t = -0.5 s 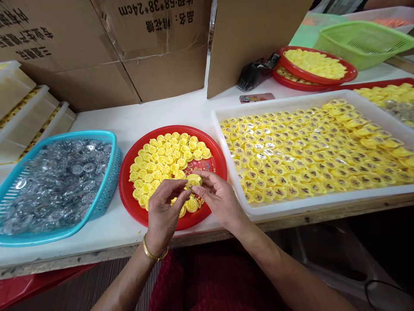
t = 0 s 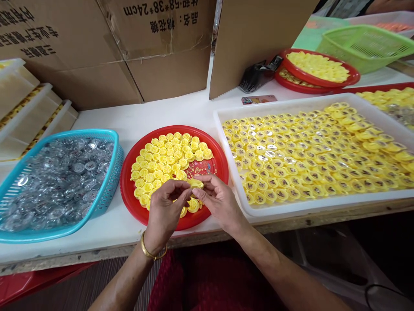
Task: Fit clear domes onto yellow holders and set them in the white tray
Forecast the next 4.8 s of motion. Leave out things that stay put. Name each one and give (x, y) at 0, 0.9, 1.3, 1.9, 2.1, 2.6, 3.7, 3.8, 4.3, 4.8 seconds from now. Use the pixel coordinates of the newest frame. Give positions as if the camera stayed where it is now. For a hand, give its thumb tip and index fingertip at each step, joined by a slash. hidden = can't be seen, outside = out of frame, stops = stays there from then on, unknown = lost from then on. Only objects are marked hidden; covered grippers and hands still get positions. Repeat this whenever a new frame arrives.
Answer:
clear plastic dome: (194, 184) (194, 183) (192, 182) (167, 181) (182, 183) (192, 182) (195, 180) (194, 180) (195, 177) (194, 181)
left hand: (193, 189)/(191, 189) (194, 190)/(191, 191) (191, 190)/(186, 190) (164, 183)/(162, 180) (179, 184)/(180, 180) (189, 180)/(188, 177) (193, 183)/(192, 182) (194, 182)/(192, 180) (199, 183)/(198, 172) (199, 184)/(193, 177)
right hand: (193, 189)/(195, 180) (203, 177)/(198, 175) (201, 177)/(198, 175) (195, 175)/(195, 173) (195, 175)/(196, 176) (198, 176)/(194, 176) (193, 183)/(191, 174) (194, 182)/(192, 174) (197, 178)/(195, 172) (200, 174)/(194, 171)

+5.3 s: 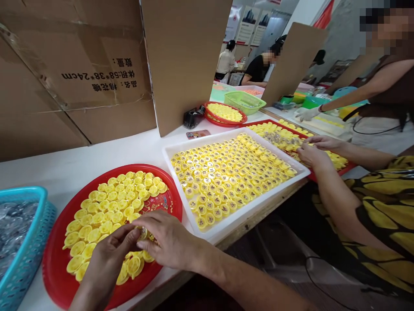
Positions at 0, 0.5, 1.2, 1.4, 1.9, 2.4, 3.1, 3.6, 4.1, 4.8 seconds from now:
yellow plastic holder: (142, 232) (191, 202) (197, 191) (200, 190) (198, 190) (209, 186) (216, 193) (204, 201) (196, 201) (196, 203)
clear plastic dome: (142, 232) (191, 201) (197, 190) (200, 189) (198, 189) (209, 185) (216, 192) (204, 201) (196, 200) (195, 202)
left hand: (144, 228)/(144, 225) (155, 220)/(157, 210) (164, 231)/(164, 227) (162, 234)/(164, 229) (161, 238)/(164, 235) (198, 202)/(195, 202) (198, 196)/(198, 198) (194, 187)/(193, 188) (185, 188)/(185, 191) (180, 194)/(180, 196)
right hand: (141, 244)/(132, 222) (186, 210)/(186, 200) (194, 197)/(193, 190) (197, 195)/(195, 187) (198, 196)/(195, 189) (206, 190)/(205, 183) (211, 199)/(209, 191) (199, 207)/(196, 201) (193, 204)/(193, 198) (195, 204)/(195, 199)

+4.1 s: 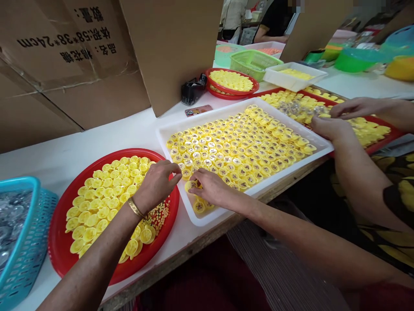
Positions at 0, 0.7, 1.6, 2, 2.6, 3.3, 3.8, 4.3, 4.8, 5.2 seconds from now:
left hand: (180, 173)/(180, 175) (174, 180)/(175, 181) (171, 187)/(173, 190) (169, 189)/(171, 192) (169, 192)/(170, 196) (170, 193)/(171, 198) (171, 196)/(172, 201) (172, 191)/(175, 190) (201, 189)/(197, 180) (202, 192)/(199, 195)
right hand: (191, 188)/(191, 182) (193, 188)/(194, 183) (193, 188)/(192, 187) (195, 186)/(192, 184) (201, 190)/(195, 186) (192, 189)/(190, 185) (187, 188)/(186, 180) (195, 176)/(193, 172) (204, 170)/(195, 160) (208, 192)/(210, 190)

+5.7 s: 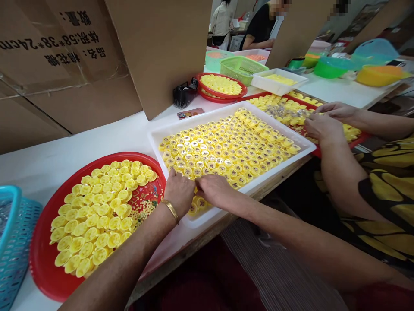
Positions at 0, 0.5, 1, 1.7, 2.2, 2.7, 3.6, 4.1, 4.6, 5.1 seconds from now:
left hand: (194, 189)/(188, 191) (198, 197)/(192, 201) (196, 199)/(192, 199) (197, 196)/(194, 200) (194, 198)/(191, 194) (183, 175)/(183, 168) (177, 155)/(177, 158) (180, 158)/(179, 162) (194, 198)/(193, 199) (195, 197)/(193, 198)
right hand: (198, 193)/(200, 189) (201, 196)/(201, 193) (207, 196)/(209, 190) (210, 198)/(210, 191) (208, 197)/(211, 190) (196, 190)/(198, 184) (198, 167)/(196, 165) (188, 160)/(183, 157) (210, 200)/(207, 191) (202, 201)/(202, 189)

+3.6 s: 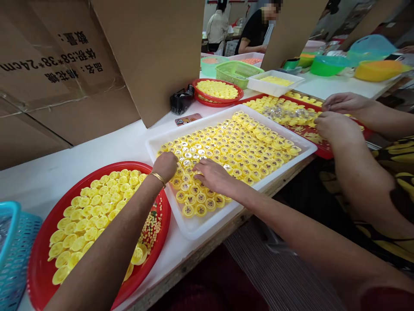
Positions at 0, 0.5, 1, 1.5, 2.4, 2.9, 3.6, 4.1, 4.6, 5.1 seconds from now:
left hand: (174, 162)/(175, 165) (177, 166)/(177, 169) (193, 207)/(192, 207) (194, 205)/(192, 206) (100, 249)/(103, 253) unknown
right hand: (195, 174)/(194, 172) (185, 167)/(181, 164) (209, 208)/(205, 198) (201, 209)/(201, 197) (198, 210)/(203, 216) (201, 215)/(203, 223) unknown

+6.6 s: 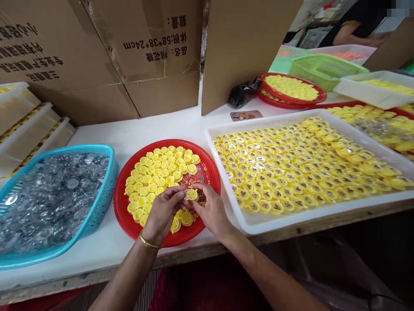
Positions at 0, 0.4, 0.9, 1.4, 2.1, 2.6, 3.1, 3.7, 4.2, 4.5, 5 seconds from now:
clear plastic dome: (184, 198) (190, 195) (178, 191) (167, 191) (171, 192) (178, 195) (182, 194) (177, 180) (181, 193) (184, 202) (189, 200)
left hand: (186, 191)/(185, 188) (190, 193)/(189, 189) (176, 190)/(175, 188) (165, 192)/(164, 187) (177, 198)/(175, 186) (181, 201)/(183, 189) (186, 199)/(180, 190) (183, 180)/(182, 176) (224, 188)/(226, 192) (182, 195)/(185, 197) (187, 199)/(187, 192)
right hand: (194, 199)/(192, 187) (195, 199)/(191, 190) (190, 197)/(192, 188) (190, 197)/(191, 187) (190, 196)/(193, 186) (183, 196)/(187, 188) (186, 196)/(190, 187) (191, 195)/(196, 187) unknown

